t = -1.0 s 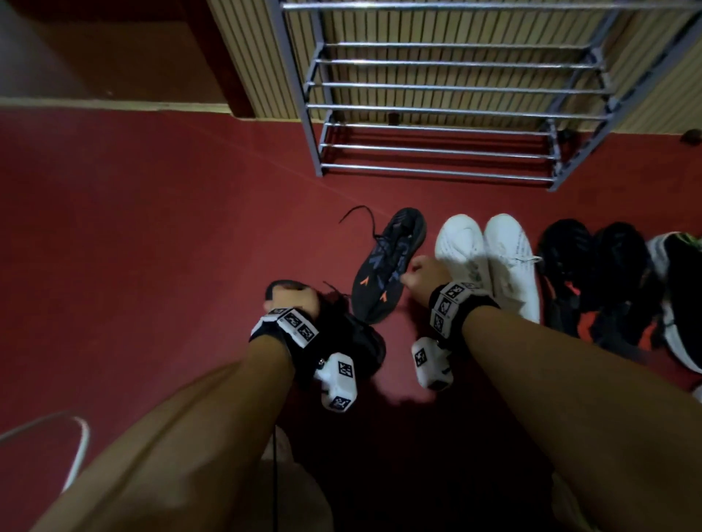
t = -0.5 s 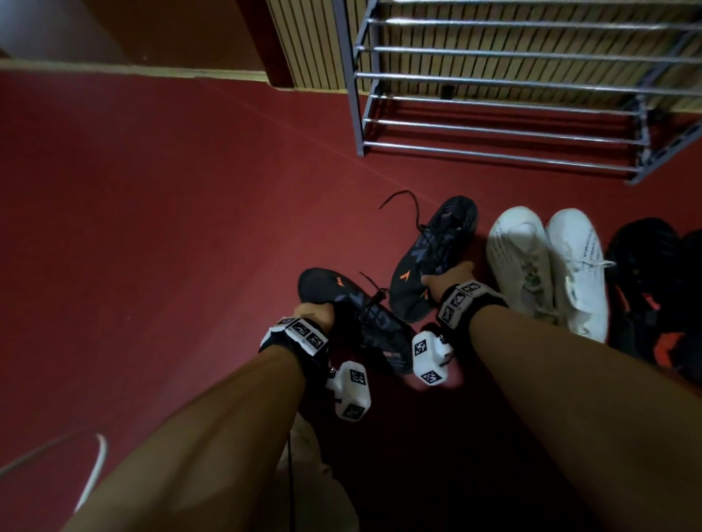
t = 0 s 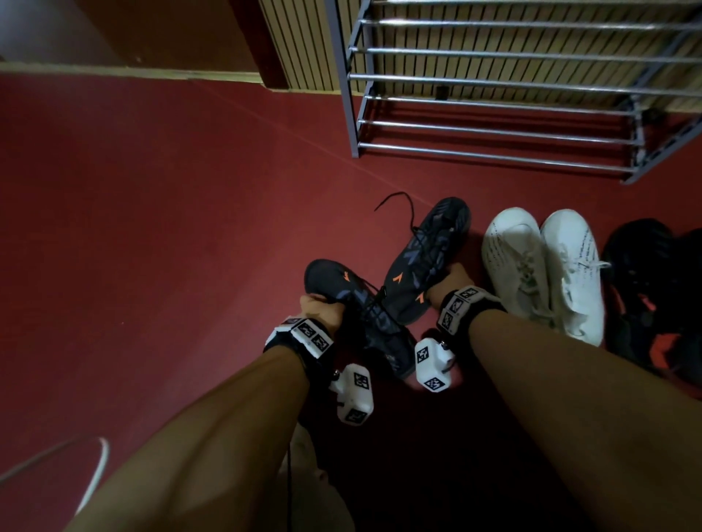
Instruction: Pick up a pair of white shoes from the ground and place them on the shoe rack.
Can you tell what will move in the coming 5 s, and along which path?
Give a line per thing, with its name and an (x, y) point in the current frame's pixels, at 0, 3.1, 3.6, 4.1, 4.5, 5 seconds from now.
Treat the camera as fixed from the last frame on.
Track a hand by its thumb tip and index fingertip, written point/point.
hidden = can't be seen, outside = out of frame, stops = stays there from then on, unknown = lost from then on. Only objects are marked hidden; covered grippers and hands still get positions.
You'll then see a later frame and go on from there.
white sneaker with green tag: (516, 263) (516, 263) (516, 263) (513, 273) (514, 270) (539, 268)
white sneaker with green tag: (574, 274) (574, 274) (574, 274) (569, 278) (571, 277) (617, 271)
black shoe with orange marks: (362, 315) (473, 376) stops
black shoe with orange marks: (427, 259) (533, 411) (533, 411) (533, 411) hidden hidden
left hand: (348, 302)/(334, 309) (477, 385)/(479, 375) (511, 337)/(493, 338) (525, 321)/(506, 323) (532, 313)/(497, 309) (534, 301)/(545, 303)

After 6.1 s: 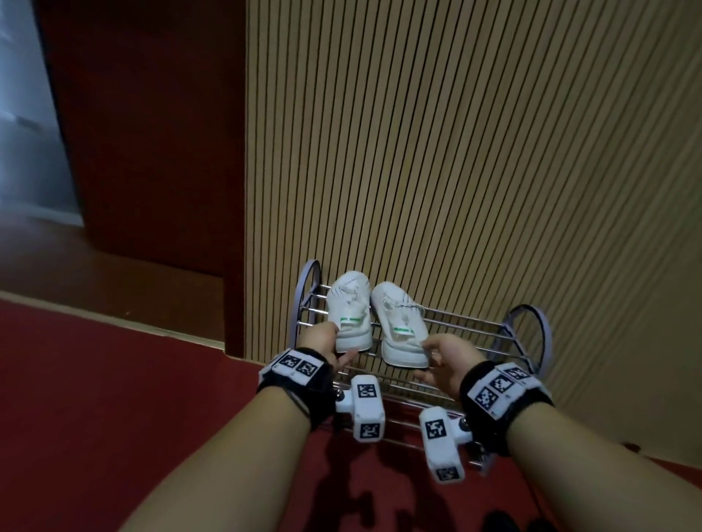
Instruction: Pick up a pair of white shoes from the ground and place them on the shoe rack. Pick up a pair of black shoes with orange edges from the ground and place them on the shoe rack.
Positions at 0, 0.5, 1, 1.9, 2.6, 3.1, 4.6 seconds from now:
white sneaker with green tag: (350, 310) (337, 316) (330, 310) (324, 305) (319, 304) (321, 297) (317, 317)
white sneaker with green tag: (400, 324) (376, 318) (366, 315) (356, 311) (353, 311) (349, 320) (349, 320)
left hand: (342, 332)/(345, 329) (328, 333)/(331, 326) (317, 320)/(311, 319) (311, 318)/(306, 314) (307, 317)/(300, 318) (327, 316)/(313, 309) outside
right hand: (420, 349)/(414, 344) (385, 341)/(382, 337) (373, 334)/(370, 331) (361, 329)/(365, 323) (355, 329)/(360, 326) (376, 333)/(381, 331) outside

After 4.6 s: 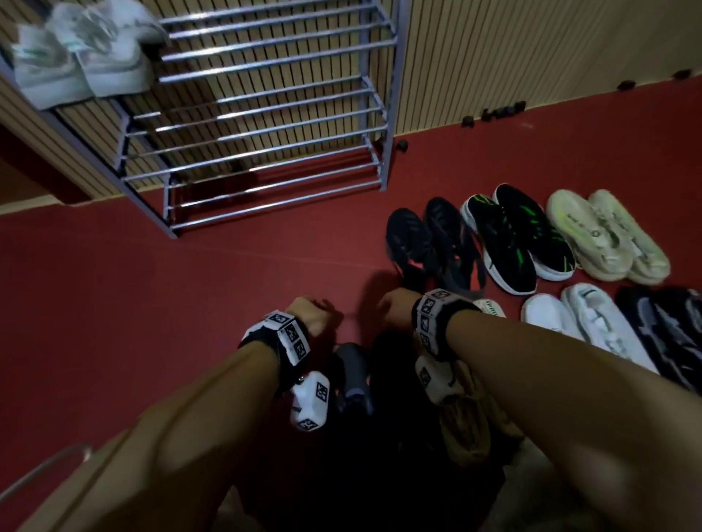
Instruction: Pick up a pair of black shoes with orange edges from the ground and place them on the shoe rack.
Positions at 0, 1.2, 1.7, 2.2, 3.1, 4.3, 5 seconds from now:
black shoe with orange marks: (352, 382) (335, 348) (336, 346) (335, 351) (187, 87) (194, 48) (200, 51)
black shoe with orange marks: (393, 378) (377, 345) (376, 340) (373, 342) (292, 49) (254, 24) (245, 9)
left hand: (327, 309)/(325, 318) (316, 317)/(317, 312) (332, 359)/(327, 339) (333, 381)/(334, 374) (130, 49)/(161, 54) (168, 39)/(162, 43) (172, 41)/(176, 43)
right hand: (388, 315)/(385, 310) (373, 309)/(375, 294) (377, 349)/(394, 308) (392, 360)/(401, 340) (350, 107)/(297, 54) (267, 45)/(276, 32) (269, 36)/(272, 6)

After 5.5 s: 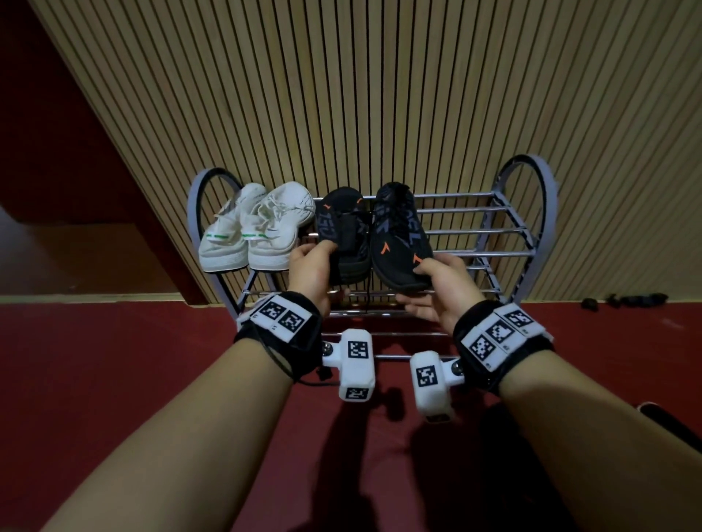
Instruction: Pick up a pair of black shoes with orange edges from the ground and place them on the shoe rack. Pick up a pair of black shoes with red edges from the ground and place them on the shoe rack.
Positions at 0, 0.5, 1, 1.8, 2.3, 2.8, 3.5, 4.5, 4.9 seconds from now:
black shoe with orange marks: (400, 237) (391, 230) (388, 224) stops
black shoe with red patches: (515, 471) (515, 471) (515, 471) (515, 471) (515, 471) (515, 471) (514, 461) (517, 366) (476, 278)
black shoe with red patches: (580, 483) (580, 483) (580, 483) (580, 483) (580, 483) (580, 483) (578, 481) (642, 385) (601, 286)
left hand: (341, 242)/(329, 243) (331, 258)/(319, 254) (330, 261)/(319, 257) (542, 411)/(537, 405) (540, 499)/(543, 501) (535, 528)/(525, 526) outside/(514, 508) (506, 432)/(519, 419) (467, 326)/(474, 318)
right hand: (416, 270)/(423, 256) (410, 268)/(420, 251) (404, 269)/(411, 244) (598, 417)/(594, 382) (642, 525)/(648, 527) outside (585, 529)/(599, 520) outside (693, 356)/(663, 344)

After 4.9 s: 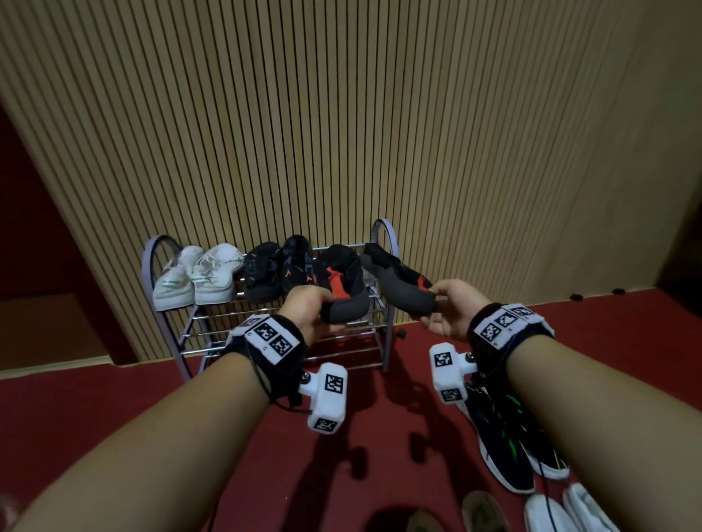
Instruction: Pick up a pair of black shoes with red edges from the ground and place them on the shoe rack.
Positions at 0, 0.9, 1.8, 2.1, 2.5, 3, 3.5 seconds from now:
black shoe with red patches: (341, 283) (337, 267) stops
black shoe with red patches: (398, 280) (372, 258) stops
left hand: (332, 302)/(334, 296) (335, 275)/(327, 270) (341, 288)/(325, 269) (340, 285)/(324, 269) (340, 287)/(324, 271) (343, 285)/(324, 270) (376, 296)/(352, 276)
right hand: (426, 301)/(422, 301) (389, 272)/(386, 270) (364, 281)/(378, 263) (367, 280)/(377, 263) (369, 282)/(377, 273) (370, 283)/(377, 269) (378, 300)/(389, 274)

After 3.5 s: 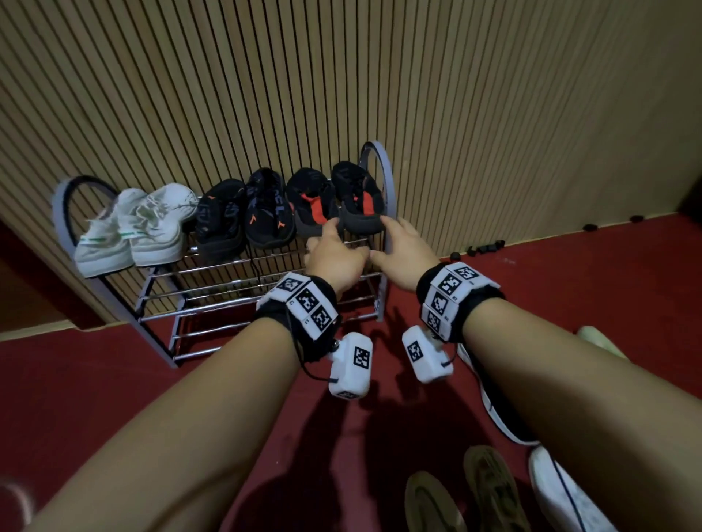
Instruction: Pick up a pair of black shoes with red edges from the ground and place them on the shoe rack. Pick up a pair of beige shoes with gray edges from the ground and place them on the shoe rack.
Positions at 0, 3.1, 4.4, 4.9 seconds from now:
beige sneaker with gray trim: (434, 505) (388, 457) (176, 312) (173, 304)
beige sneaker with gray trim: (496, 490) (426, 433) (258, 304) (247, 302)
left hand: (366, 247)/(335, 220) (379, 457)/(376, 450) (167, 313)/(167, 310) (155, 298)/(162, 306)
right hand: (369, 251)/(382, 215) (446, 473)/(448, 462) (259, 309)/(244, 301) (243, 303)/(247, 287)

